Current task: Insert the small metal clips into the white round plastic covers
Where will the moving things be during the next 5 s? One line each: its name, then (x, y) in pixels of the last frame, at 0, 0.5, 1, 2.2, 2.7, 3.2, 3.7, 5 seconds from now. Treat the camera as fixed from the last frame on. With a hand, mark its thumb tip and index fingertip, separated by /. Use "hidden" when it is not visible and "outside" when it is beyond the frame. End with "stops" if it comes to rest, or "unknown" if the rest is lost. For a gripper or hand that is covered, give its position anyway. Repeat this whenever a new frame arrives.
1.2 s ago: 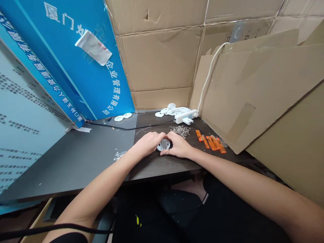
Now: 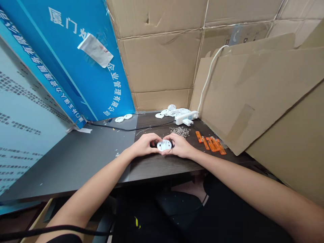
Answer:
white round plastic cover: (164, 145) (163, 142) (162, 141) (164, 142) (164, 141) (164, 141) (164, 141) (169, 141)
left hand: (163, 153)/(162, 143) (166, 154)/(166, 138) (164, 150)/(165, 139) (164, 149)/(163, 140) (166, 147)/(162, 141) (166, 147)/(163, 141) (167, 146)/(164, 141) (170, 152)/(171, 138)
right hand: (161, 155)/(163, 141) (162, 151)/(164, 138) (171, 137)/(164, 135) (170, 146)/(166, 144) (168, 144)/(166, 145) (167, 144)/(166, 145) (168, 143)/(164, 144) (167, 133)/(170, 136)

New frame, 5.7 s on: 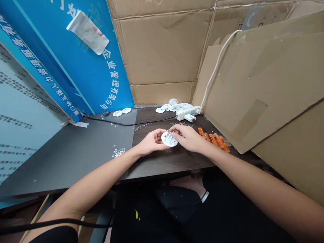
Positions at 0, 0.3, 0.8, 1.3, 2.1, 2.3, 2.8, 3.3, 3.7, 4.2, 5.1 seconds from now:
thin metal tool: (172, 128) (171, 130) (172, 135) (172, 134) (173, 133) (178, 128) (178, 131) (180, 131) (178, 130) (178, 131) (184, 128)
left hand: (170, 149)/(169, 135) (167, 143)/(167, 129) (166, 146)/(166, 132) (168, 146)/(168, 134) (167, 145)/(169, 133) (167, 147)/(170, 133) (164, 147)/(168, 136) (163, 147)/(167, 136) (166, 148)/(165, 136) (167, 147)/(166, 136) (165, 145)/(168, 133)
right hand: (172, 132)/(168, 134) (171, 133)/(169, 129) (175, 137)/(167, 137) (176, 138)/(170, 140) (179, 134)/(174, 136) (173, 133)/(173, 135) (168, 139)/(171, 139) (169, 140)/(172, 139) (171, 138)/(171, 139) (171, 137)/(171, 139) (171, 135)/(172, 136)

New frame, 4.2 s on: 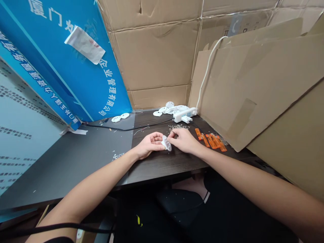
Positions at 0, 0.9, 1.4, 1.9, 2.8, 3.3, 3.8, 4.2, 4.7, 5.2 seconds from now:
white round plastic cover: (166, 143) (165, 141) (165, 144) (167, 147) (155, 126) (154, 124) (163, 131) (166, 136) stops
thin metal tool: (175, 133) (181, 130) (178, 134) hidden hidden hidden hidden (176, 122) (180, 124) (180, 125)
small metal clip: hidden hidden hidden hidden hidden (166, 127) (168, 124) (167, 129) (168, 133) (168, 134)
left hand: (165, 149)/(164, 138) (163, 147)/(166, 136) (162, 150)/(168, 140) (167, 156)/(171, 136) (161, 129)/(160, 126) (159, 128)/(158, 124) (167, 138)/(165, 132) (170, 145)/(169, 137) stops
right hand: (169, 139)/(169, 141) (168, 137)/(170, 138) (165, 141)/(169, 141) (165, 139)/(165, 140) (172, 126)/(170, 127) (168, 127)/(167, 127) (170, 123)/(168, 124) (165, 128)/(167, 128) (166, 131)/(167, 130) (168, 133)/(168, 132)

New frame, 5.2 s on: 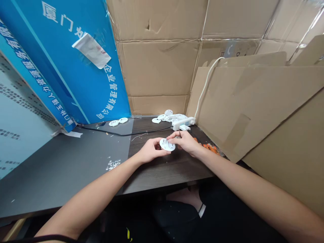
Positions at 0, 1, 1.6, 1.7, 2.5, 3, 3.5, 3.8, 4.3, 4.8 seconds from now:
thin metal tool: (180, 134) (179, 135) (179, 136) (177, 136) (169, 143) (169, 146) stops
left hand: (171, 153)/(170, 146) (171, 155)/(171, 148) (170, 152)/(169, 151) (171, 154)/(170, 151) (168, 153)/(168, 148) (168, 155)/(167, 153) (169, 155)/(166, 152) (169, 156)/(165, 152) stops
right hand: (168, 141)/(167, 140) (167, 141)/(169, 141) (165, 141)/(169, 143) (165, 143)/(168, 143) (171, 145)/(163, 147) (172, 147)/(165, 151) (172, 146)/(164, 147) (171, 146)/(162, 146) (171, 147)/(162, 147) (170, 148)/(164, 150)

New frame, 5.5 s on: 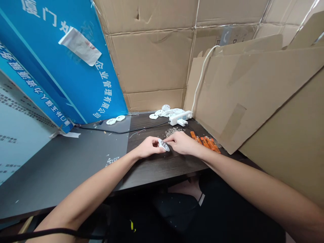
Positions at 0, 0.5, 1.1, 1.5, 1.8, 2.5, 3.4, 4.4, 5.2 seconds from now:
left hand: (166, 152)/(162, 149) (166, 153)/(163, 150) (165, 153)/(163, 151) (165, 153)/(163, 150) (165, 154)/(163, 150) (165, 152)/(164, 149) (160, 143)/(161, 139) (161, 143)/(162, 142) (165, 154)/(167, 142)
right hand: (167, 144)/(163, 148) (168, 144)/(162, 147) (170, 144)/(162, 146) (170, 144)/(163, 147) (172, 146)/(164, 148) (170, 146)/(163, 150) (169, 140)/(168, 140) (166, 140)/(164, 141) (170, 148)/(165, 149)

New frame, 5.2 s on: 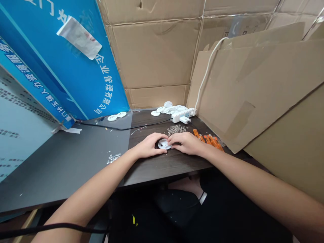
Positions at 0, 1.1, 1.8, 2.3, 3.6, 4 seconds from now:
white round plastic cover: (165, 144) (161, 144) (161, 144) (161, 144) (114, 121) (114, 121)
left hand: (167, 152)/(169, 139) (161, 146)/(162, 142) (161, 146)/(163, 142) (160, 146)/(162, 141) (149, 113)/(145, 107) (151, 118)/(150, 109)
right hand: (172, 146)/(168, 147) (174, 144)/(165, 143) (174, 143)/(164, 145) (172, 143)/(167, 141) (161, 149)/(164, 149) (161, 150)/(165, 150)

